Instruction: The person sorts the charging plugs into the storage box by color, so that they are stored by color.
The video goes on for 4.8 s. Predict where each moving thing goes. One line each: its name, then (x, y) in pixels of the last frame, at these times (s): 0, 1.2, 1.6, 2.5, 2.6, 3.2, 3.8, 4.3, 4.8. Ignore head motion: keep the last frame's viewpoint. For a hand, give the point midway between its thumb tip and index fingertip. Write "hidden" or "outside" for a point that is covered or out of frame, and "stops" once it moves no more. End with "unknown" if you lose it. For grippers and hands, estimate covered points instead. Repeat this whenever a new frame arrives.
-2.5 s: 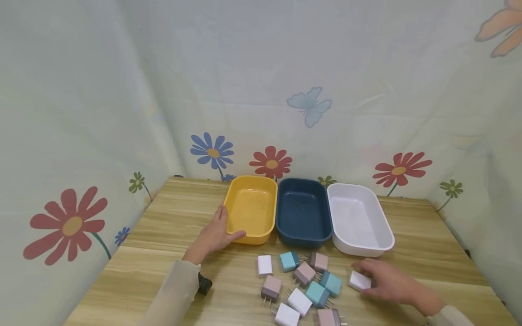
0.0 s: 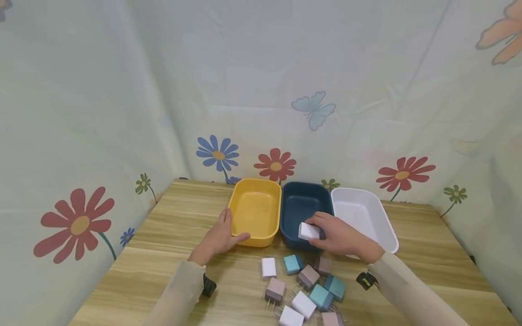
white charging plug: (308, 232) (288, 217) (281, 217) (273, 213) (272, 213) (270, 211) (267, 209) (268, 206) (268, 204)
right hand: (300, 232) (280, 217) (274, 217) (267, 214) (266, 214) (265, 211) (262, 209) (263, 205) (263, 203)

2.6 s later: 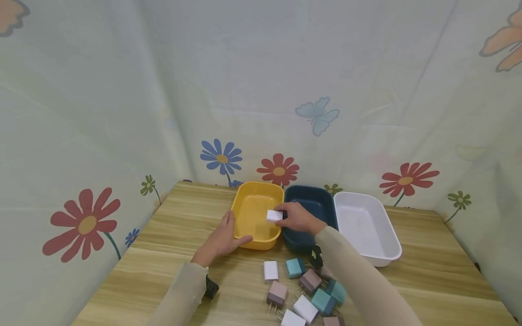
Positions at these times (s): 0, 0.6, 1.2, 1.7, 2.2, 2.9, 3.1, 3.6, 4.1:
right hand: (268, 217) (267, 214) (265, 212) (265, 208) (266, 206) (275, 200) (279, 200) (288, 210) (293, 234)

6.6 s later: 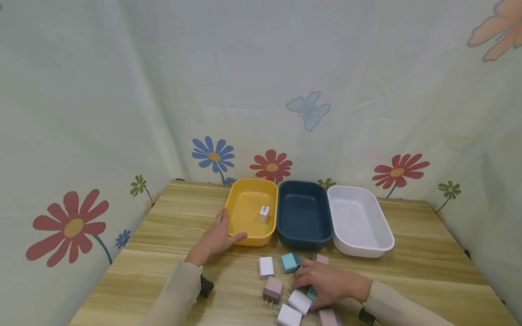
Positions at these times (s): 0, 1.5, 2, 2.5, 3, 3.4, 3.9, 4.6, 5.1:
white charging plug: (299, 302) (297, 266) (294, 250) (288, 240) (283, 233) (279, 226) (274, 224) (266, 222) (265, 220)
right hand: (293, 296) (293, 263) (290, 249) (286, 240) (279, 233) (275, 227) (270, 224) (262, 223) (260, 222)

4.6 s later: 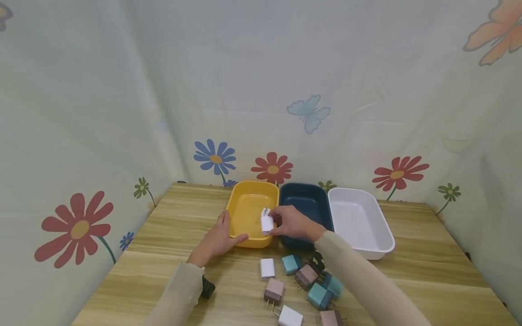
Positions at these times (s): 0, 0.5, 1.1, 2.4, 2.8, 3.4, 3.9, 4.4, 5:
white charging plug: (268, 224) (266, 222) (264, 226) (256, 231) stops
right hand: (263, 224) (261, 223) (262, 222) (276, 247) (282, 263) (283, 291) (283, 310) (282, 313) (279, 312)

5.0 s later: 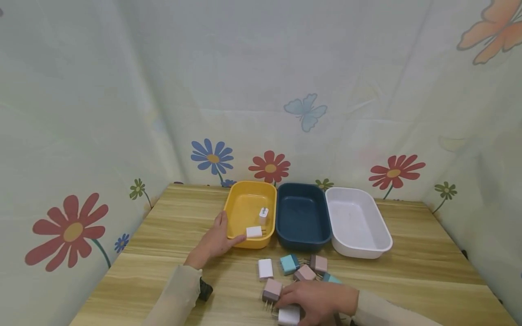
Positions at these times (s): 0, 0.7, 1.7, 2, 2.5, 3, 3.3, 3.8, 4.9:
white charging plug: (289, 315) (285, 309) (284, 293) (286, 283) (286, 254) (287, 236) (286, 233) (281, 224) (272, 213)
right hand: (278, 313) (278, 306) (277, 288) (279, 279) (278, 250) (280, 234) (280, 231) (275, 222) (266, 213)

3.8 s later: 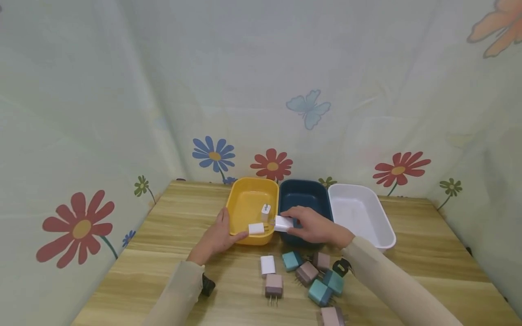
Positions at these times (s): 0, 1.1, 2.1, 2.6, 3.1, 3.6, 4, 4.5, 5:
white charging plug: (284, 224) (274, 213) (265, 213) (260, 212) (257, 213) (255, 212) (254, 219) stops
right hand: (278, 222) (269, 212) (259, 212) (255, 211) (253, 211) (251, 211) (255, 210) (262, 211) (266, 220)

